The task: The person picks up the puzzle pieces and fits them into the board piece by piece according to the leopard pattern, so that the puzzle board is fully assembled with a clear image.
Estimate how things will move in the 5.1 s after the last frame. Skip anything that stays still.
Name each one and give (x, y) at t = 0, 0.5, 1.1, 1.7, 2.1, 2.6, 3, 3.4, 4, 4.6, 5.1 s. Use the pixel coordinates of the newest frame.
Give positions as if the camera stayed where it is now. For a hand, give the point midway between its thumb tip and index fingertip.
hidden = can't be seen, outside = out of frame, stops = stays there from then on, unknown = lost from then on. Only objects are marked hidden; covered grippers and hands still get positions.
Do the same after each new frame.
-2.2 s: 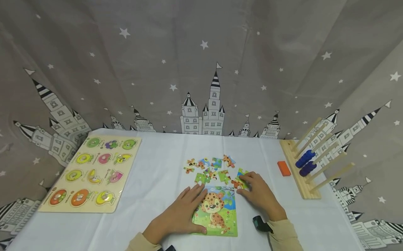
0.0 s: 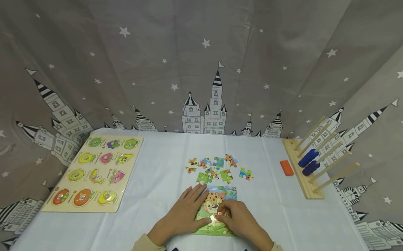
blue and green jigsaw edge piece: (246, 174) (246, 174) (245, 174) (246, 175) (244, 180) (229, 199) (230, 200) (230, 204) (231, 206) stops
right hand: (209, 215) (208, 220) (236, 181) (241, 176) (237, 175) (213, 197) (215, 201) (218, 206) (220, 207) (225, 159) (224, 160)

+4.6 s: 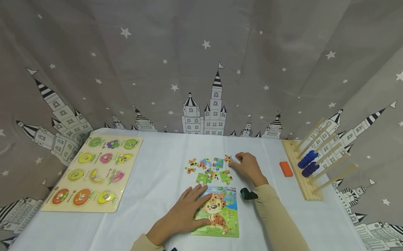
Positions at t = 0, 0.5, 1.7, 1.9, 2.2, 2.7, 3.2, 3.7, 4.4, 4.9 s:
orange and blue jigsaw piece with leopard head top: (229, 160) (229, 160) (216, 192) stops
green jigsaw corner piece with leopard tail: (225, 176) (225, 176) (225, 176) (225, 176) (226, 176) (227, 176) (229, 195) (231, 200) (230, 208) (230, 204)
right hand: (225, 160) (224, 161) (207, 192) (209, 189) (220, 176) (222, 174) (221, 189) (220, 193) (219, 204) (218, 201)

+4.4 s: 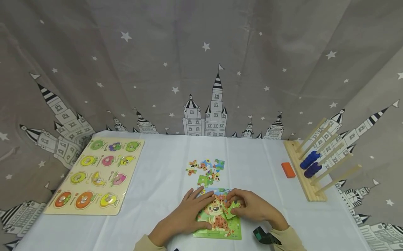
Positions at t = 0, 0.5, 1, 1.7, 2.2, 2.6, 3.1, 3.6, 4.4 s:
green jigsaw corner piece with leopard tail: (231, 210) (232, 206) (231, 198) (230, 200) (225, 221) stops
right hand: (220, 206) (219, 202) (220, 193) (219, 197) (214, 222) (210, 223) (208, 222) (212, 225) (212, 223)

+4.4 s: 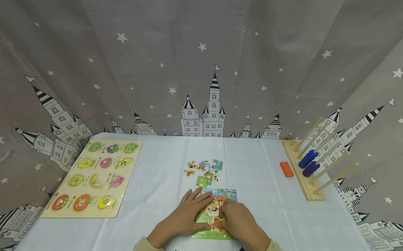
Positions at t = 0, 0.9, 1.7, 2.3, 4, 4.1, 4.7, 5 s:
green jigsaw corner piece with leopard tail: (224, 224) (225, 225) (232, 227) stops
blue and green jigsaw corner piece: (217, 165) (217, 165) (217, 165) (217, 165) (217, 165) (217, 165) (222, 170) (232, 196)
right hand: (211, 224) (213, 227) (220, 215) (220, 211) (218, 195) (214, 170) (216, 168) (223, 193)

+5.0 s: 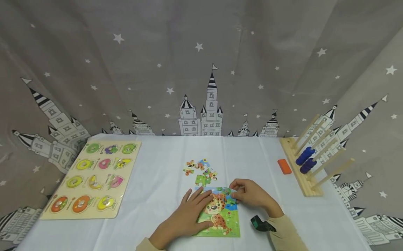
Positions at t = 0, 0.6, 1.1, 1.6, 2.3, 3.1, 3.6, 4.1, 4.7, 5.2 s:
multicolored flowery jigsaw edge piece: (210, 174) (210, 174) (210, 174) (210, 174) (210, 174) (210, 174) (210, 174) (214, 175) (217, 184) (199, 206)
right hand: (222, 191) (218, 193) (217, 195) (216, 195) (217, 206) (217, 206) (208, 176) (206, 175) (209, 179) (193, 204)

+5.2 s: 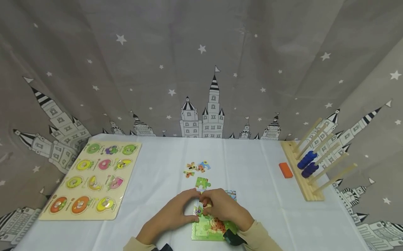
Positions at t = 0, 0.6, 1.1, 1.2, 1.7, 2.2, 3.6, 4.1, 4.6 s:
sky-blue jigsaw corner piece with leopard ear: (203, 167) (203, 167) (203, 167) (202, 167) (207, 170) (202, 196) stops
right hand: (193, 207) (196, 210) (198, 165) (196, 165) (199, 168) (194, 194) (195, 197) (195, 197) (204, 199)

